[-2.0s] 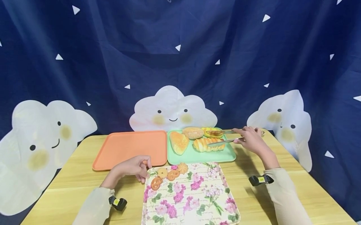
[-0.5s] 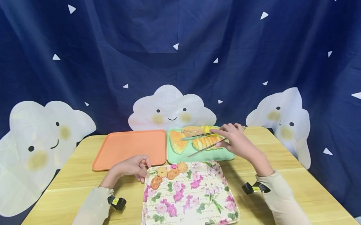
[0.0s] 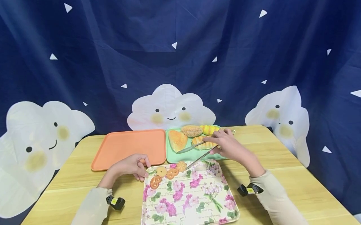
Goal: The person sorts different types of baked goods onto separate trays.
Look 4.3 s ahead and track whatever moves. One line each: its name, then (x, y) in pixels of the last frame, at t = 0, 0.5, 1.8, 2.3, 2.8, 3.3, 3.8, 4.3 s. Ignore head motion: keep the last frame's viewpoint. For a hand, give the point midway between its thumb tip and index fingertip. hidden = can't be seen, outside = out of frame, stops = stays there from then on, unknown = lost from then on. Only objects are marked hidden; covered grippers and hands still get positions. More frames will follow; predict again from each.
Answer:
metal tongs: (203, 150) (199, 153) (197, 153) (196, 150) (187, 135) (184, 136) (186, 141) (186, 146)
small swirl cookie: (182, 167) (182, 167) (180, 163) (179, 159) (172, 156) stops
right hand: (206, 148) (202, 152) (199, 152) (200, 147) (190, 135) (187, 135) (188, 140) (190, 145)

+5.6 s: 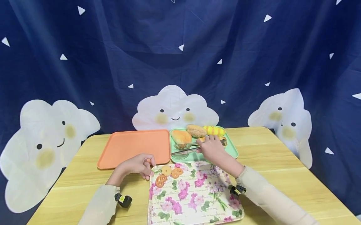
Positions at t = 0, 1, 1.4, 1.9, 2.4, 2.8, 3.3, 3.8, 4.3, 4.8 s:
metal tongs: (193, 148) (190, 137) (180, 132) (176, 132) (175, 132) (176, 131) (177, 132) (181, 145) (193, 157) (193, 162)
small swirl cookie: (182, 150) (174, 139) (165, 133) (164, 134) (163, 134) (162, 138) stops
right hand: (197, 148) (192, 138) (182, 132) (177, 131) (177, 132) (177, 132) (178, 132) (184, 144) (198, 155) (197, 159)

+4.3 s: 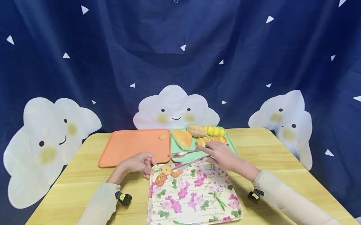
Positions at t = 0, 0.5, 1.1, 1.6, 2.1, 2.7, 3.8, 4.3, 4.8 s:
metal tongs: (193, 157) (193, 161) (192, 161) (191, 161) (193, 158) (188, 141) (168, 134) stops
pretzel-shaped cookie: (177, 173) (177, 173) (176, 169) (177, 168) (178, 163) (171, 141) (153, 135) (151, 139) (151, 140)
right hand: (198, 155) (197, 159) (198, 160) (198, 160) (199, 155) (191, 142) (167, 135) stops

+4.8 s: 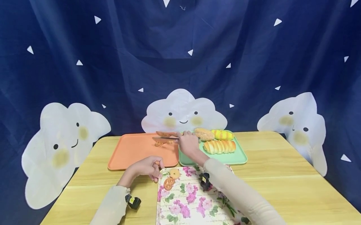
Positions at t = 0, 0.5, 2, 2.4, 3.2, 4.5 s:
metal tongs: (175, 137) (177, 138) (190, 160) (190, 161) (188, 163) (192, 163)
right hand: (175, 138) (178, 139) (195, 160) (195, 161) (195, 163) (198, 161)

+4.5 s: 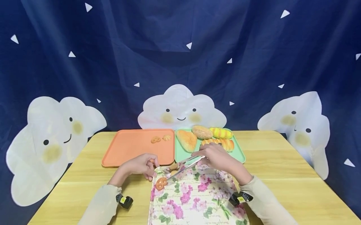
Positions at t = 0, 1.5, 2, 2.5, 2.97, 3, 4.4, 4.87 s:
metal tongs: (188, 163) (183, 144) (179, 139) (180, 140) (180, 142) (180, 142) (180, 141) (185, 140)
round scalloped cookie with a hole: (174, 171) (168, 146) (165, 140) (166, 143) (166, 145) stops
right hand: (194, 161) (188, 144) (184, 138) (184, 141) (183, 143) (183, 143) (184, 143) (190, 142)

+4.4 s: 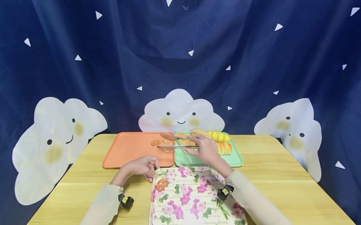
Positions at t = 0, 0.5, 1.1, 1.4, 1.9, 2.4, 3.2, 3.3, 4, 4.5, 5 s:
metal tongs: (181, 142) (186, 141) (182, 160) (180, 169) (179, 173) (178, 174) (180, 170) (181, 168) (184, 162) (185, 158) (186, 156)
pretzel-shaped cookie: (162, 184) (162, 184) (162, 184) (162, 184) (162, 184) (162, 184) (164, 180) (166, 177) (168, 169) (169, 162) (169, 161)
right hand: (184, 145) (190, 143) (188, 160) (184, 168) (183, 170) (183, 173) (187, 170) (188, 168) (192, 163) (193, 159) (193, 158)

